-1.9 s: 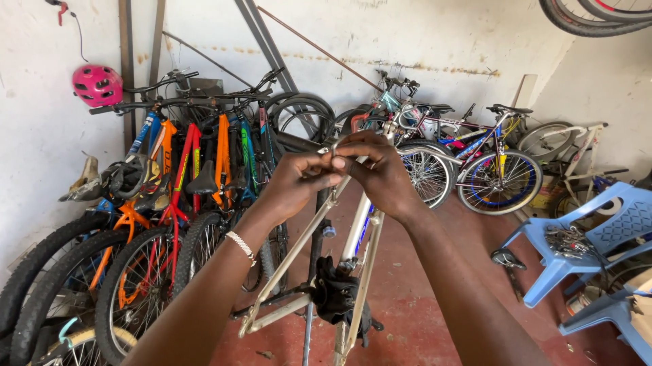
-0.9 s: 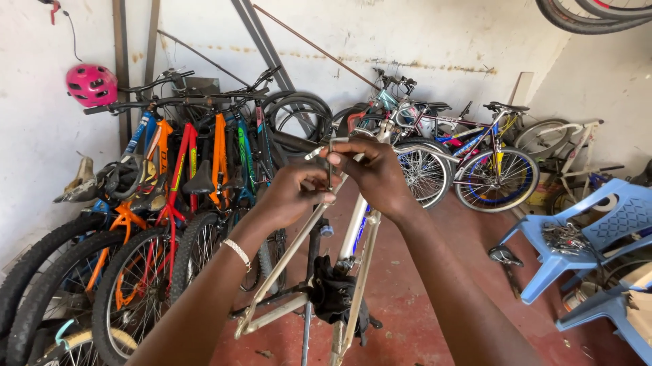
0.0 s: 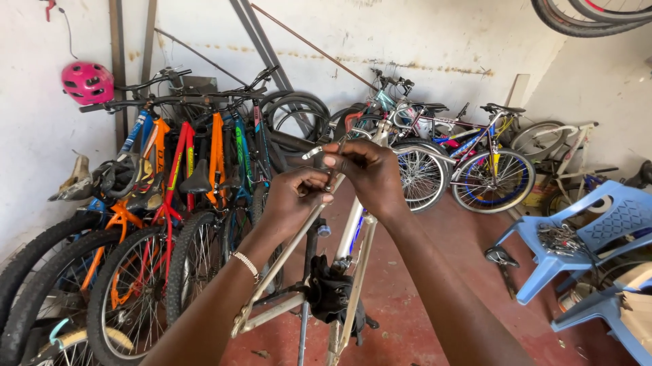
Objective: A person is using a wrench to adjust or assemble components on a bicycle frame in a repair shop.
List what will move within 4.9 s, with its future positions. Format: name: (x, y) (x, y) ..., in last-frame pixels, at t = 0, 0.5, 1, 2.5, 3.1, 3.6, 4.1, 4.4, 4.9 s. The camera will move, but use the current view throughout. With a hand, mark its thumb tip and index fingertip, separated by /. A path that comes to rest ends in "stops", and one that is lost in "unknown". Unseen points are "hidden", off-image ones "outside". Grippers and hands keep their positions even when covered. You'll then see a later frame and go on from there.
metal Allen key: (335, 163) (326, 161) (300, 200) (328, 153) (327, 160) (330, 159) (348, 140) (369, 158) (384, 161)
left hand: (334, 196)/(331, 181) (334, 189)/(333, 177) (326, 176)/(332, 182) (334, 188)/(326, 180) (335, 189)/(330, 178) (336, 188)/(329, 178) (343, 184)/(341, 177) (357, 198)/(354, 196) (338, 216)/(354, 213)
right hand: (326, 161)/(331, 152) (322, 156)/(324, 145) (309, 178)/(309, 168) (325, 163)/(325, 150) (323, 163)/(320, 153) (320, 164)/(327, 154) (347, 141)/(339, 134) (373, 151)/(363, 148) (386, 158)/(382, 157)

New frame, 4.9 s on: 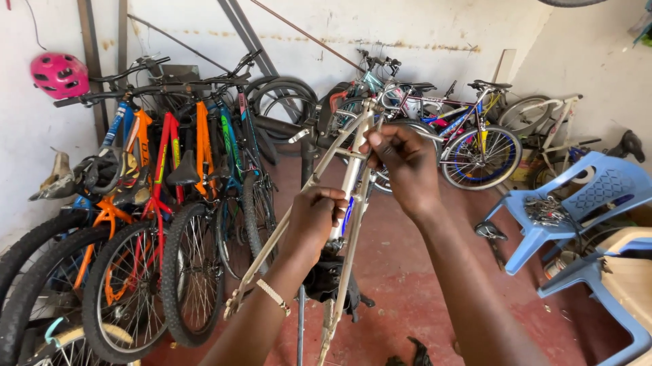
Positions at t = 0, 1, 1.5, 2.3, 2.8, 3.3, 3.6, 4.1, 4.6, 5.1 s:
metal Allen key: (371, 140) (362, 159) (364, 159) (362, 155) (359, 161) (369, 147) (362, 161) (360, 155) (400, 139) (350, 196)
left hand: (328, 199)/(343, 196) (357, 197)/(357, 189) (364, 198)/(363, 190) (365, 193)/(357, 182) (367, 193)/(357, 186) (369, 189)/(355, 183) (370, 184)/(364, 183) (369, 180)/(359, 189) (336, 176)/(346, 198) (340, 193)/(345, 212)
right hand: (373, 137)/(368, 137) (364, 156)/(353, 155) (361, 153)/(355, 153) (360, 149)/(359, 143) (351, 155)/(362, 142) (364, 143)/(358, 133) (359, 146)/(353, 145) (362, 141)/(356, 130) (409, 117)/(398, 119) (347, 211)/(352, 186)

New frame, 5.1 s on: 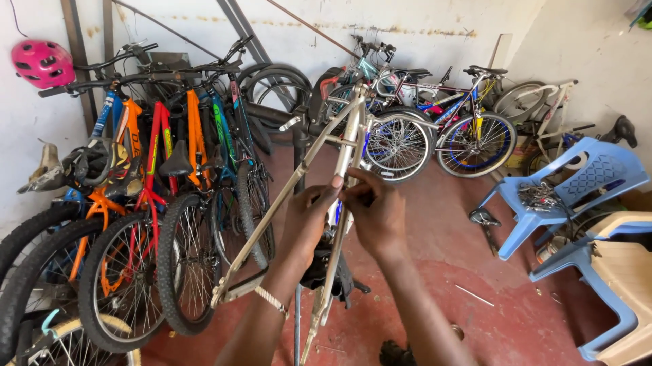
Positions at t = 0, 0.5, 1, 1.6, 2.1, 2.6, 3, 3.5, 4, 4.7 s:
metal Allen key: (345, 183) (335, 201) (324, 220) hidden hidden (324, 230) (319, 230) (311, 233) (252, 194) (251, 209)
black rag: (328, 269) (328, 269) (350, 269) (332, 184) (329, 173) (332, 179) (340, 191) (325, 184) (329, 173) (297, 170)
silver and blue bicycle frame: (338, 188) (338, 188) (338, 188) (328, 200) (324, 199) (324, 199) (325, 196) (321, 195) (327, 200) (324, 214)
left hand: (334, 179)/(340, 198) (304, 206)/(301, 231) (349, 227)/(348, 234) (339, 231)/(341, 241) (332, 226)/(338, 246) (339, 234)/(345, 251) (335, 230)/(341, 250) (343, 238)/(333, 223) (286, 194)/(274, 192) (277, 224)/(262, 216)
right hand: (342, 197)/(347, 173) (375, 227)/(365, 226) (360, 239)/(364, 243) (337, 188)/(341, 175) (338, 192)/(334, 175) (332, 181)/(344, 172) (345, 186)/(360, 191) (334, 185)/(345, 177) (344, 162)/(356, 167) (302, 167)/(317, 166)

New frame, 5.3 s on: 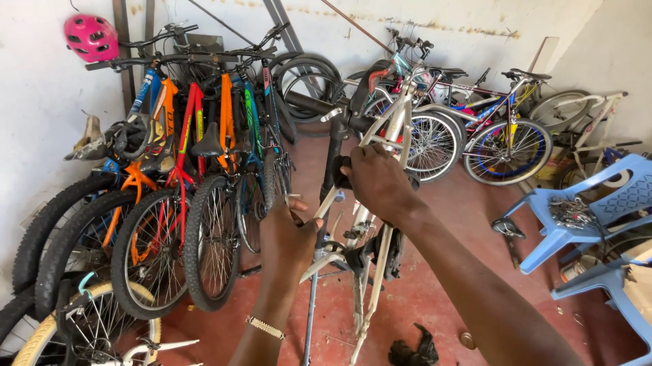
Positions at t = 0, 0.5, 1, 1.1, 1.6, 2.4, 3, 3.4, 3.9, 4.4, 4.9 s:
metal Allen key: (289, 200) (288, 203) (289, 206) (289, 206) (286, 206) (287, 192) (293, 190) (289, 191) (368, 215) (375, 224) (383, 235)
black rag: (346, 175) (352, 182) (364, 168) (350, 181) (351, 182) (362, 190) (361, 234) (379, 211) (383, 216) (380, 224) (385, 265)
silver and blue bicycle frame: (363, 211) (363, 213) (364, 206) (364, 210) (364, 211) (362, 210) (376, 180) (376, 180) (375, 184) (374, 173) (376, 172)
left hand: (315, 218)/(303, 210) (314, 220)/(304, 212) (316, 221)/(305, 216) (317, 223)/(306, 218) (318, 223)/(306, 220) (312, 196)/(313, 203) (315, 192)/(314, 198) (309, 187)/(311, 197) (401, 230)/(387, 236) (333, 155)/(363, 178) (387, 204)/(404, 176)
right hand: (348, 168)/(361, 166) (357, 175)/(349, 165) (366, 161)/(370, 157) (348, 185)/(354, 168) (353, 177)/(356, 174) (368, 170)/(359, 166) (399, 187)/(385, 189) (403, 190)/(381, 201) (366, 261)/(381, 232) (361, 258)/(377, 227) (370, 282)/(362, 261)

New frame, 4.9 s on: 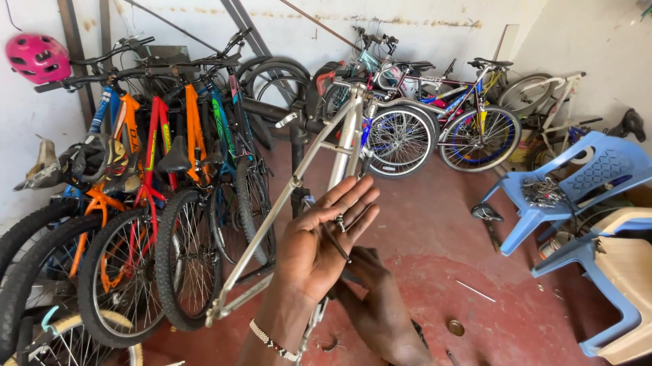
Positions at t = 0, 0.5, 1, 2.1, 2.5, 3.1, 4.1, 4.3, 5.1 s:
metal Allen key: (335, 242) (412, 280) hidden hidden hidden hidden (292, 262) (299, 261) (307, 260)
black rag: (351, 269) (321, 267) (321, 267) (321, 267) (321, 267) (321, 267) (324, 276) (328, 275) (335, 274)
silver and blue bicycle frame: (339, 175) (347, 200) (347, 200) (347, 200) (347, 200) (347, 200) (334, 196) (335, 193) (342, 194)
left hand: (336, 211)/(354, 180) (433, 261)/(449, 246) (522, 360)/outside (493, 353)/outside (499, 343)/(511, 352) (450, 293)/(451, 299) (332, 274)/(312, 265) (337, 274)/(321, 266) (348, 268)/(331, 262)
right hand: (329, 291)/(319, 271) (444, 287)/(436, 275) outside outside (526, 361)/(518, 347) (484, 275)/(463, 257) (368, 199)/(349, 189) (373, 171)/(342, 186) (387, 117)/(358, 158)

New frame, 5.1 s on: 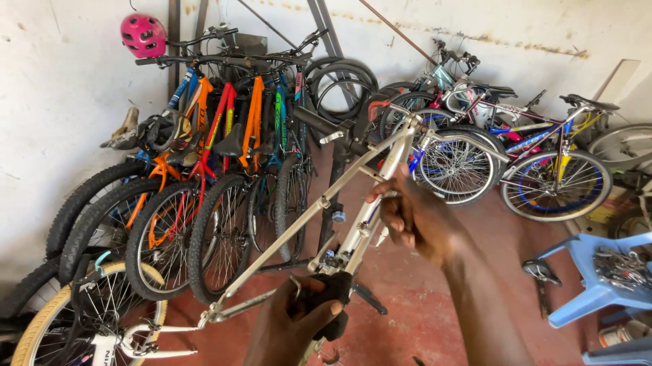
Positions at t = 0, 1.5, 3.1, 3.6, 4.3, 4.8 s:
black rag: (328, 303) (324, 305) (326, 300) (313, 298) (295, 296) (289, 297)
silver and blue bicycle frame: (363, 219) (366, 210) (366, 202) (352, 207) (330, 213) (317, 211)
right hand: (410, 163)/(370, 198) (379, 257)/(372, 234) (383, 232)/(362, 232) (330, 235)/(338, 201) (302, 237)/(328, 204) (310, 230)/(303, 211)

